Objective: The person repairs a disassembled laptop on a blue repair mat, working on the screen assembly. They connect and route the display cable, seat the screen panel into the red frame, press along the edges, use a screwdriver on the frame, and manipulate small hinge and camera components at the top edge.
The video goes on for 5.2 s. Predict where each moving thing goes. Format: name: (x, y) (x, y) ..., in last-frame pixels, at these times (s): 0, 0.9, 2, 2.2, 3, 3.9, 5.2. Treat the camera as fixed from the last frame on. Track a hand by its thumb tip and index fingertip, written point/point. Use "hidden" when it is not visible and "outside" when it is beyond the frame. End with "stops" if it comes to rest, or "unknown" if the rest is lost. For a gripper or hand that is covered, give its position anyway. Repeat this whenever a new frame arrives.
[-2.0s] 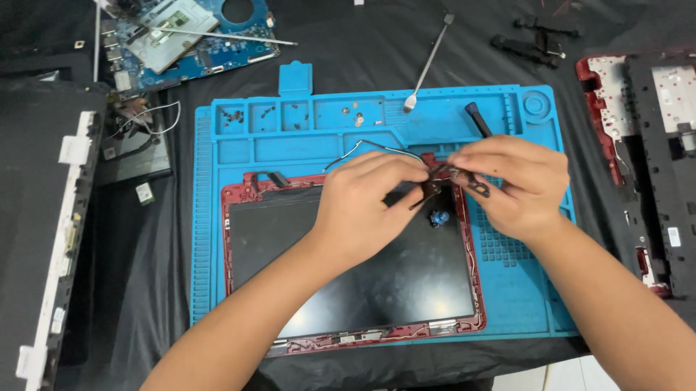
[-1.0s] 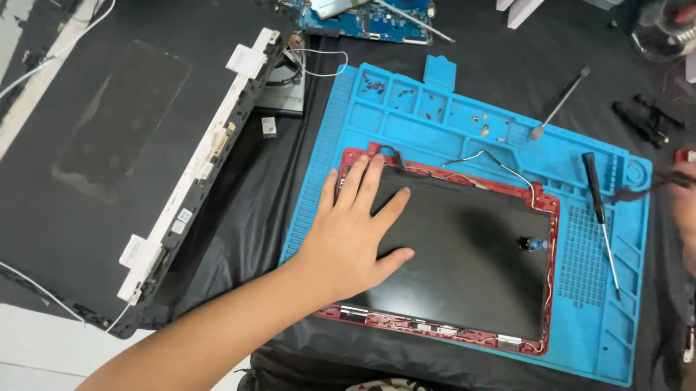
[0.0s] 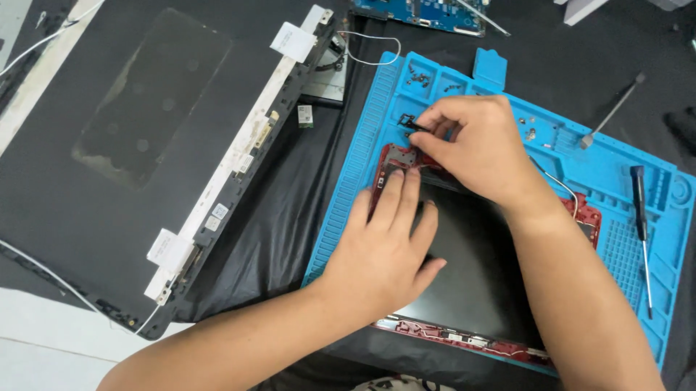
black metal laptop hinge: (407, 139) (413, 142) (413, 145) (411, 153) stops
black-handled screwdriver: (643, 230) (643, 230) (643, 230) (643, 230) (643, 230) outside outside
left hand: (437, 264)/(424, 204) (440, 265)/(436, 205) (435, 264)/(425, 196) (435, 263)/(423, 194) (443, 263)/(437, 202) (447, 229)/(430, 187) (452, 236)/(439, 190)
right hand: (415, 137)/(422, 124) (420, 142)/(427, 129) (415, 160)/(423, 128) (452, 138)/(463, 102) (642, 225)/(659, 219) outside outside

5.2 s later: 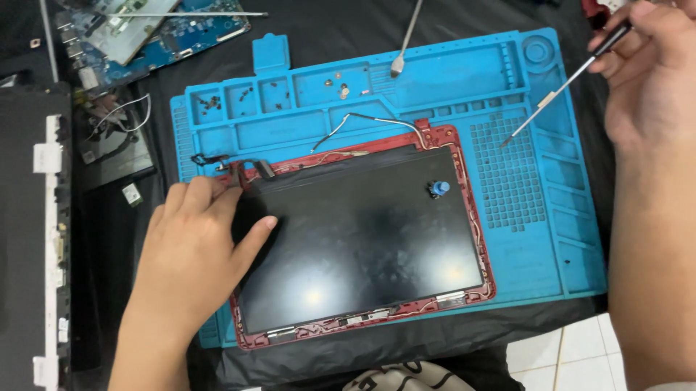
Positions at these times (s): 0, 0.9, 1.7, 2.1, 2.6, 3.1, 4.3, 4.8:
black-handled screwdriver: (587, 63) (604, 46) (541, 100) (474, 114) (453, 103) stops
small blue magnetizer ring with screws: (438, 189) (438, 189) (434, 176) stops
left hand: (268, 224)/(236, 191) (260, 222)/(231, 182) (439, 205)/(458, 179) (435, 184)/(433, 161) (436, 193)/(433, 169) (431, 190)/(434, 167) (430, 179)/(434, 168) (428, 184)/(432, 168)
right hand: (647, 27)/(640, 31) (684, 32)/(662, 36) (513, 80)/(515, 66) (479, 133)/(480, 106) (451, 185)/(443, 165) (447, 182)/(444, 167) (449, 173)/(445, 161) (450, 175)/(441, 155)

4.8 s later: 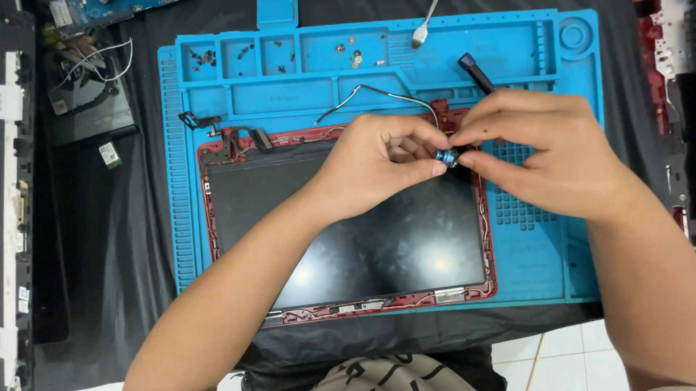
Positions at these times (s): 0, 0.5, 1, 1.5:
left hand: (441, 169)/(447, 151) (441, 165)/(452, 147) (438, 165)/(447, 147) (439, 153)/(452, 148)
right hand: (467, 160)/(459, 138) (464, 167)/(461, 153) (462, 163)/(462, 149) (465, 168)/(467, 150)

